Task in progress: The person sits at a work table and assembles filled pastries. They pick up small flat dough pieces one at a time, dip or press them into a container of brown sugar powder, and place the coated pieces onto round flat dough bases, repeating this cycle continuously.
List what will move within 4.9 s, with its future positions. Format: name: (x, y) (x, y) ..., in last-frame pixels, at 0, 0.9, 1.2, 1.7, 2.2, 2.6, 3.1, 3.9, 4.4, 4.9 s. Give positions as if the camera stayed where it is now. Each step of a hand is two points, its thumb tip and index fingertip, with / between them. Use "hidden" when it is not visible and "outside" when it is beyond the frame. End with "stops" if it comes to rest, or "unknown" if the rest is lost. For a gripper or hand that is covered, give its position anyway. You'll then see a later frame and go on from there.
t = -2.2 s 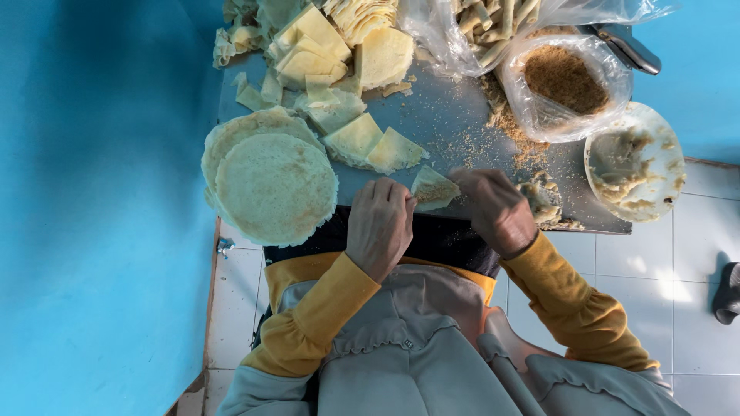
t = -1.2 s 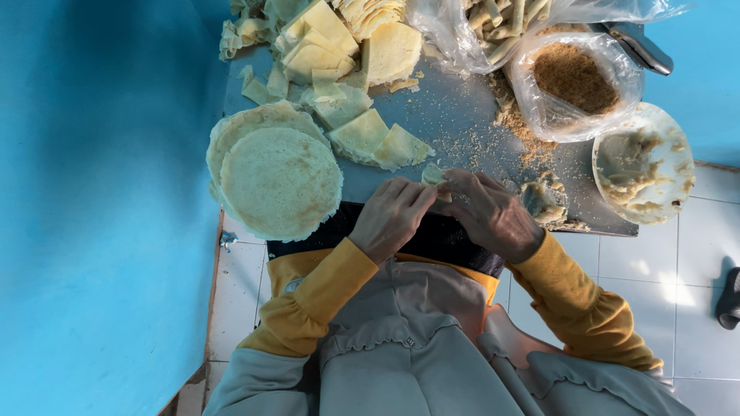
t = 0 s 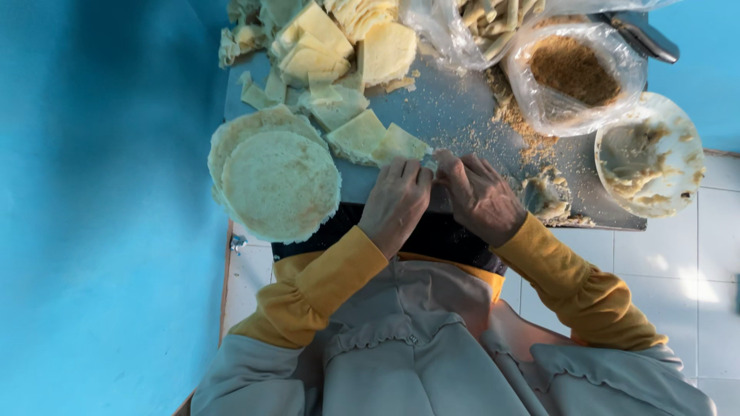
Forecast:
small triangular dough wrapper: (401, 144) (401, 144) (401, 144) (426, 171) (433, 177) (432, 175) (425, 175) (432, 174) (427, 176) (421, 174)
left hand: (420, 189)/(420, 182) (388, 162)/(372, 126) (375, 159)/(368, 127) (416, 210)/(421, 186) (414, 213)/(421, 193) (413, 214)/(421, 192) (413, 213)/(420, 191) (414, 211)/(421, 192) (406, 191)/(395, 177) (408, 190)/(397, 181)
right hand: (447, 180)/(442, 151) (446, 174)/(436, 132) (497, 70)/(501, 22) (449, 193)/(447, 149) (549, 223)/(532, 185) (490, 183)/(455, 172) (449, 175)/(442, 148) (575, 86)/(562, 65) (568, 91)/(585, 57) (449, 191)/(430, 173)

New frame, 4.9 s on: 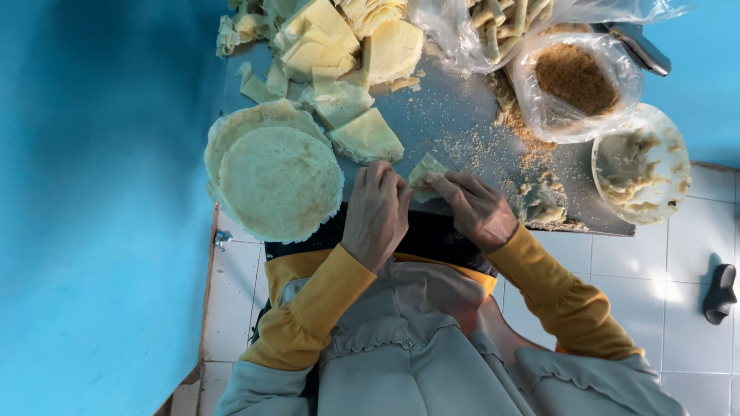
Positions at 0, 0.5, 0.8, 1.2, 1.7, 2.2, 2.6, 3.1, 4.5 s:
small triangular dough wrapper: (425, 178) (436, 179) (436, 176) (433, 176) (432, 164) (430, 165) (428, 171) (433, 169) (423, 154)
left hand: (410, 193)/(400, 184) (422, 196)/(421, 179) (414, 215)/(430, 187) (418, 207)/(428, 187) (417, 189)/(423, 178) (418, 189)/(422, 176) (426, 171)/(415, 168) (411, 172)/(415, 166) (400, 145)/(386, 103)
right hand: (452, 196)/(435, 177) (467, 180)/(469, 150) (466, 181)/(464, 149) (466, 180)/(459, 148) (440, 180)/(438, 150) (443, 184)/(457, 160) (443, 171)/(443, 131) (449, 165)/(451, 129) (466, 180)/(451, 122)

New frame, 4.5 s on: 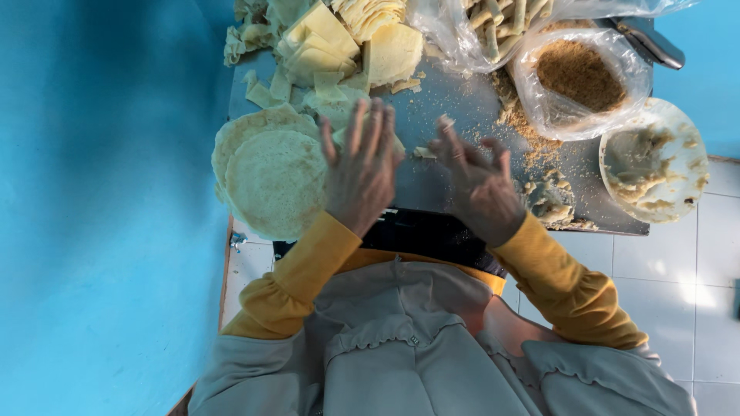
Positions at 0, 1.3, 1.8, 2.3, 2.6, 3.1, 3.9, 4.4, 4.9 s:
small triangular dough wrapper: hidden (386, 149) (417, 172) (429, 160) stops
small rolled pastry: hidden hidden hidden hidden outside outside (442, 134) (441, 178) (438, 185)
left hand: (402, 145)/(387, 104) (379, 155)/(381, 142) (384, 155)/(386, 142) (391, 152)/(389, 138) (392, 152)/(390, 134) (392, 152)/(389, 137) (421, 157)/(421, 128) (433, 184)/(427, 174) (438, 194)/(436, 172)
right hand: (468, 178)/(450, 120) (388, 137)/(388, 78) (495, 174)/(455, 144) unknown

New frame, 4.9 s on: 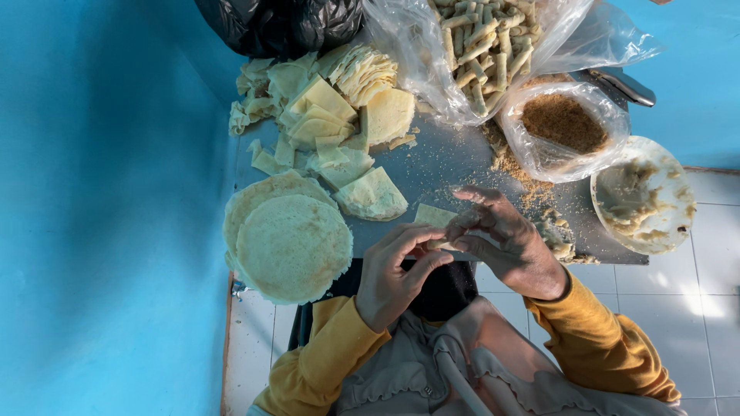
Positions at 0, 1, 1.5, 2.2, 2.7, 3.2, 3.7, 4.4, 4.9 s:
small triangular dough wrapper: (434, 218) (434, 218) (434, 218) (434, 218) (439, 243) stops
left hand: (445, 254)/(441, 233) (440, 247)/(438, 237) (434, 243)/(433, 228) (424, 260)/(423, 241) (413, 266)/(422, 248) (405, 265)/(416, 254) stops
right hand: (461, 245)/(457, 198) (459, 245)/(460, 194) (459, 236)/(462, 186) (584, 92)/(587, 71) (563, 272)/(538, 241) (472, 240)/(445, 230) (450, 244)/(434, 224) (445, 245)/(431, 216) (557, 171)/(522, 166)

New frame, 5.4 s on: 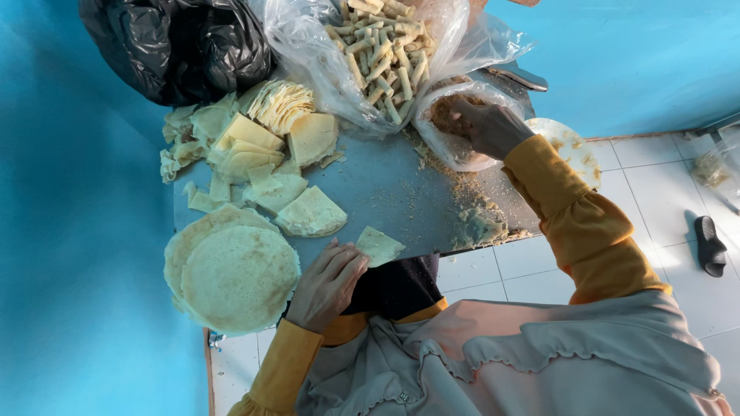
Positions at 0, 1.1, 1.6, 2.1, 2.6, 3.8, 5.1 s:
left hand: (364, 268)/(365, 258) (367, 263)/(363, 258) (367, 273)/(369, 254) (373, 271)/(373, 255) (370, 263)/(373, 245) (371, 250)/(371, 245) (369, 246)/(368, 237)
right hand: (462, 128)/(449, 108) (399, 257)/(393, 240) (404, 256)/(390, 243) (400, 256)/(400, 221) (384, 247)/(373, 199) (399, 237)/(386, 199) (384, 239)/(363, 193)

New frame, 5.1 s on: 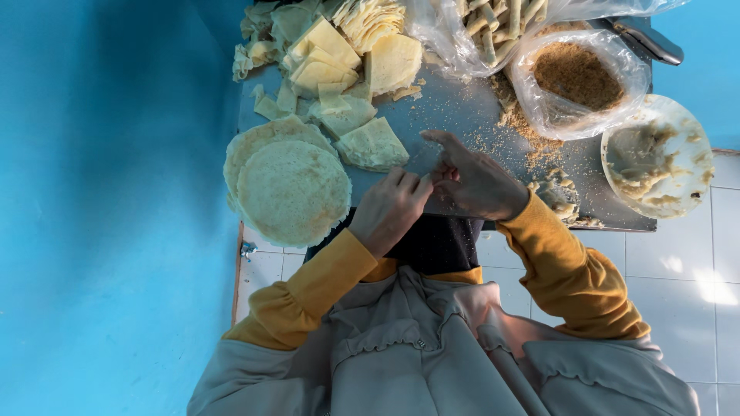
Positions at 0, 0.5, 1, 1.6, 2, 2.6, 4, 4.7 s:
small triangular dough wrapper: hidden hidden hidden hidden hidden (387, 134) (376, 135) (413, 103)
left hand: (420, 193)/(422, 184) (416, 196)/(416, 188) (422, 197)/(411, 165) (391, 154)/(383, 120) (362, 160)/(364, 111) (375, 151)/(361, 107) (356, 139)/(350, 111) (389, 154)/(387, 150)
right hand: (437, 190)/(428, 135) (437, 191)/(437, 147) (451, 201)/(442, 155) (443, 177)/(438, 131) (495, 61)/(505, 15) (406, 126)/(409, 88) (393, 147)/(383, 88) (429, 108)/(427, 77)

